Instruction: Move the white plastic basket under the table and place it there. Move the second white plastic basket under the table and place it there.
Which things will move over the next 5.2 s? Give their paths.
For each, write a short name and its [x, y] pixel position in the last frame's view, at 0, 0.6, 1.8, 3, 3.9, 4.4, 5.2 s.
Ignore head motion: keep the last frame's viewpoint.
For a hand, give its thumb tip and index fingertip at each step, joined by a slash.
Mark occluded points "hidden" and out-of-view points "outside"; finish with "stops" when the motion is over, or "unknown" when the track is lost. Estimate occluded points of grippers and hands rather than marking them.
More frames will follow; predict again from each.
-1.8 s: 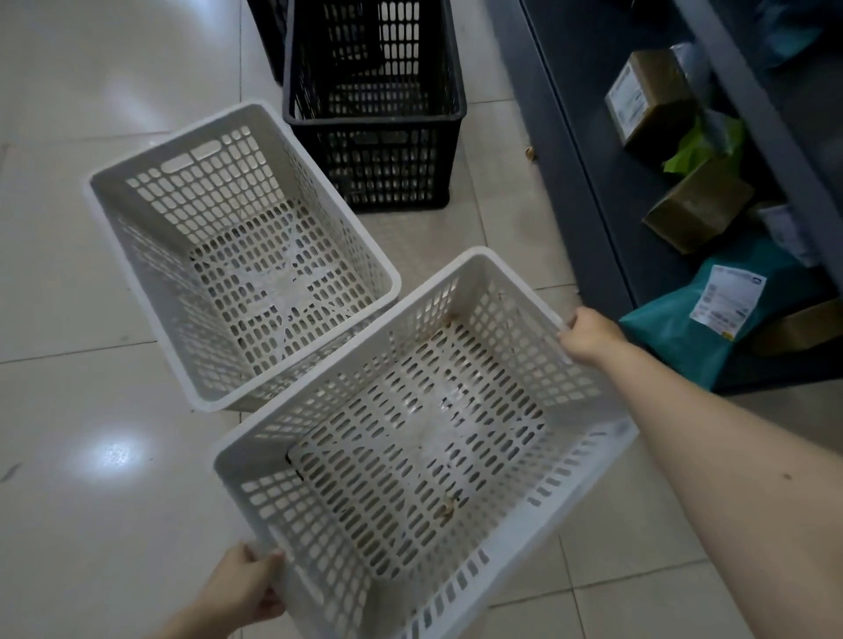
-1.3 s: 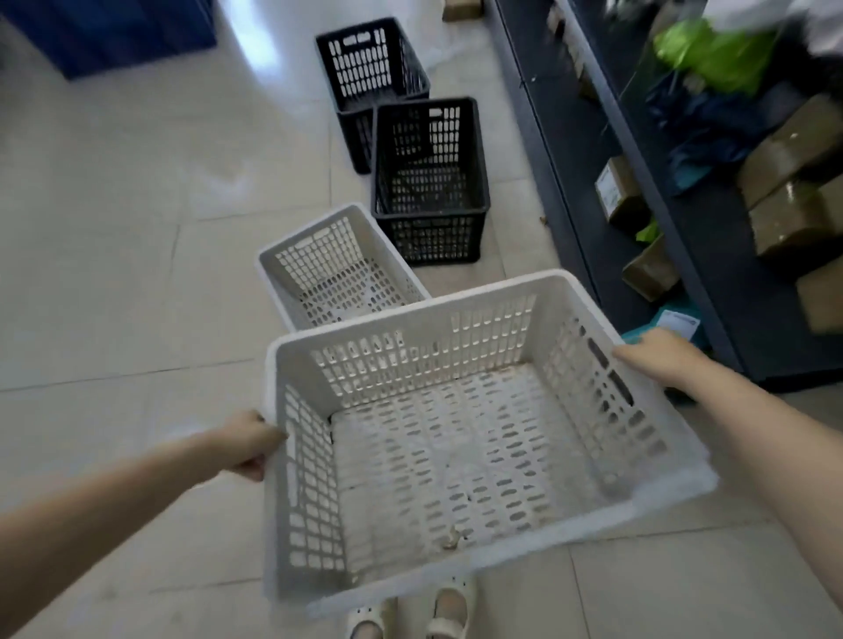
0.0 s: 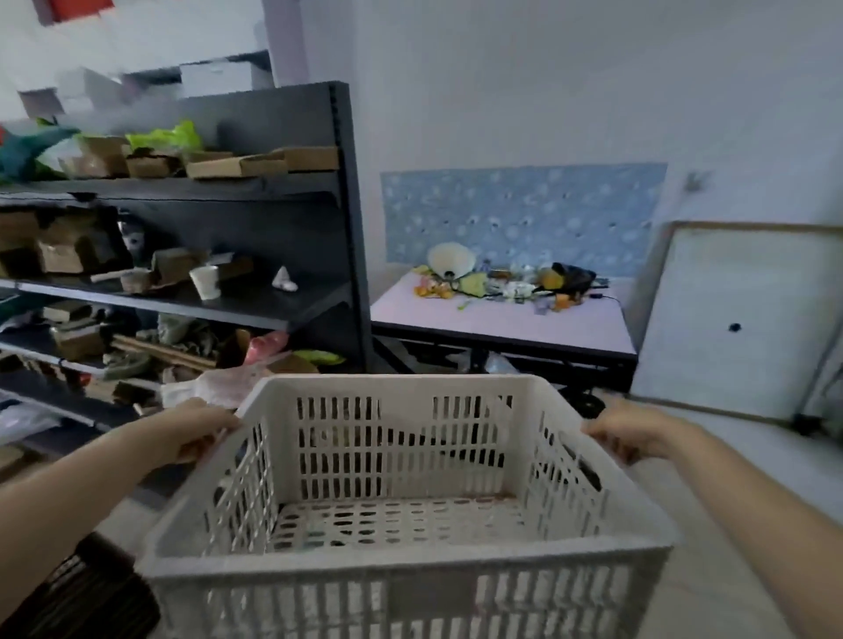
large white plastic basket: [408, 507] [573, 428] [556, 489] [530, 488] stops
left hand: [238, 430]/[222, 435] [465, 352]/[460, 359] [499, 442]/[498, 441] [508, 391]/[511, 393] [331, 259]/[329, 260] [5, 367]/[2, 362] outside
right hand: [587, 430]/[604, 442] [739, 369]/[739, 386] [629, 469]/[629, 473] [529, 395]/[528, 394] [356, 255]/[337, 244] [124, 328]/[86, 316] outside

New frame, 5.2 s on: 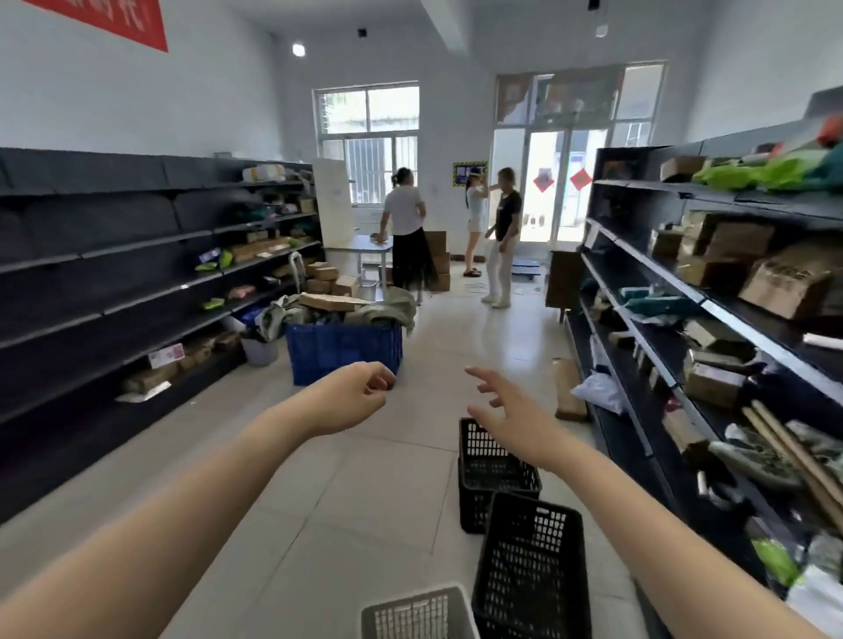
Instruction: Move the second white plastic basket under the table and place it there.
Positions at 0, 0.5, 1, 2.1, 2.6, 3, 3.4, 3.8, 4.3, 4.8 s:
white plastic basket: [419, 618] [419, 618] [419, 618] outside outside [530, 546] [663, 491] outside hidden hidden
left hand: [386, 394]/[399, 379] [437, 380]/[448, 380] [448, 462]/[455, 468] [411, 591]/[408, 594] [461, 526]/[461, 528] [528, 412]/[527, 413] unknown
right hand: [470, 404]/[466, 367] [507, 463]/[525, 437] [511, 634]/[522, 635] outside outside outside unknown

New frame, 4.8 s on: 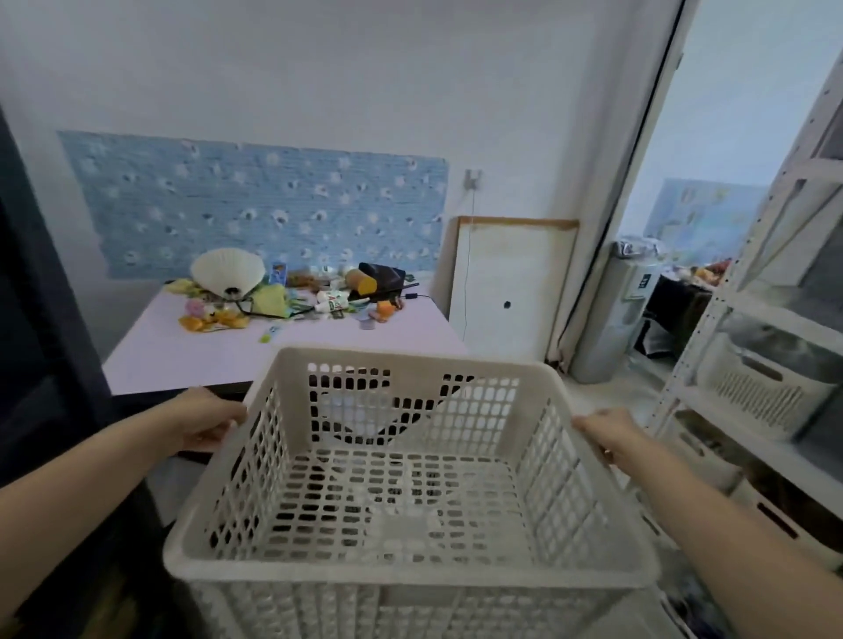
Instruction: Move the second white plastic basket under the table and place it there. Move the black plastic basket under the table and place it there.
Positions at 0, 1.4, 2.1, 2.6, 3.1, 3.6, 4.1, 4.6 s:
white plastic basket: [408, 501] [402, 451] [399, 451] [399, 451] hidden hidden hidden hidden
left hand: [241, 421]/[231, 428] [333, 482]/[330, 485] [351, 419]/[350, 419] [344, 338]/[344, 334] [234, 231]/[235, 227] unknown
right hand: [573, 421]/[584, 429] [465, 439]/[472, 439] [415, 406]/[413, 402] [374, 342]/[366, 337] [245, 248]/[211, 225] outside unknown

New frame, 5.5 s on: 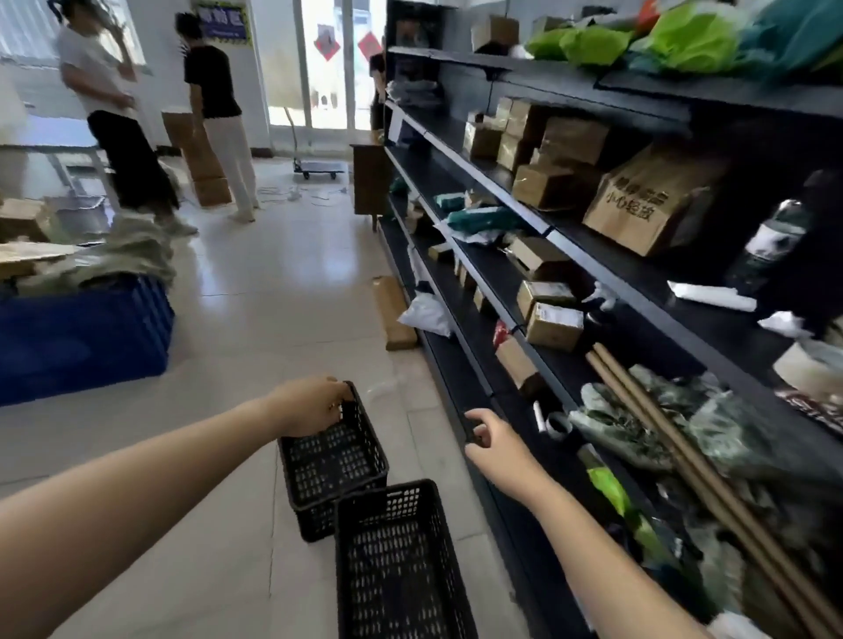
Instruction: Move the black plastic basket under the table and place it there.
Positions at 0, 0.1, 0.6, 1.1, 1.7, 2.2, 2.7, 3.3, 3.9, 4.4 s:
large black plastic basket: [398, 567] [398, 567] [398, 567] [398, 567] [396, 580] [399, 577] [454, 514] [480, 589] hidden hidden
left hand: [336, 407]/[351, 395] [348, 398]/[360, 393] [410, 419]/[420, 417] [389, 489]/[392, 489] [382, 502]/[388, 488] [394, 483]/[384, 484] [414, 395]/[403, 390] [409, 272]/[408, 274] unknown
right hand: [469, 442]/[464, 410] [490, 459]/[487, 429] [507, 550]/[526, 529] outside outside outside [591, 613]/[586, 635] unknown

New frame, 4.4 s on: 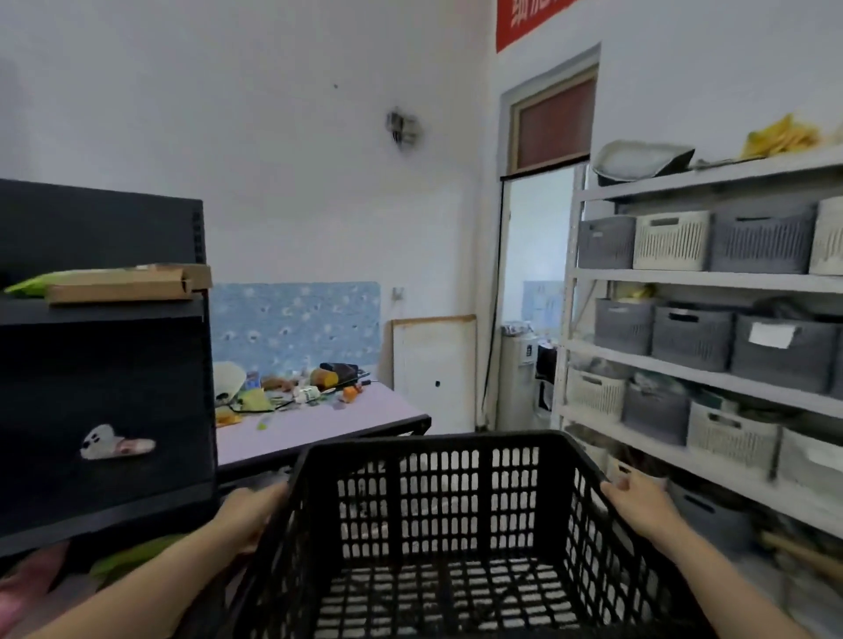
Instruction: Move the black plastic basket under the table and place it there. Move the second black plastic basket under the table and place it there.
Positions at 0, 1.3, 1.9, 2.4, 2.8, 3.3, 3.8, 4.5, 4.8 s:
large black plastic basket: [448, 547] [433, 419] [406, 420] [400, 433] [401, 434] [395, 438] [395, 438] hidden hidden
left hand: [285, 498]/[273, 518] [364, 413]/[364, 418] [350, 430]/[352, 434] [347, 450]/[343, 454] [348, 451]/[343, 454] [347, 422]/[340, 424] [321, 448]/[307, 442] [312, 601]/[279, 608] outside
right hand: [604, 491]/[624, 507] [491, 404]/[491, 407] [451, 406]/[453, 413] [441, 420]/[443, 423] [443, 422]/[444, 423] [411, 403]/[410, 402] [344, 411]/[333, 409] [266, 581]/[233, 597] outside

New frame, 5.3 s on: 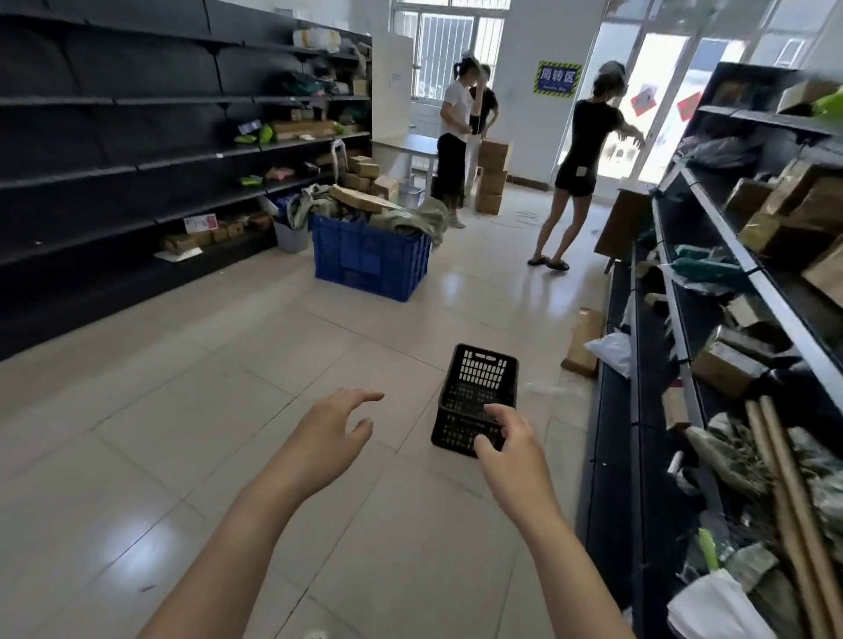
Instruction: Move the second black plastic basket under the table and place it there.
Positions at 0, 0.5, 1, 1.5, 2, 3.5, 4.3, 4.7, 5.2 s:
small black plastic basket: [476, 399] [476, 399] [476, 399] [476, 399] [476, 399] [476, 400] [509, 373] [574, 278] [600, 193]
left hand: [371, 416]/[387, 389] [383, 282]/[396, 270] [451, 251]/[462, 245] [495, 243]/[505, 243] [501, 255]/[509, 260] [477, 352]/[482, 349] [511, 320]/[507, 314] [563, 217]/[556, 216] unknown
right hand: [480, 434]/[482, 402] [442, 307]/[448, 289] [492, 271]/[501, 261] [526, 273]/[538, 267] [525, 279]/[539, 280] [481, 407]/[497, 419] [538, 391]/[536, 398] [633, 266]/[626, 272] [629, 112]/[608, 127]

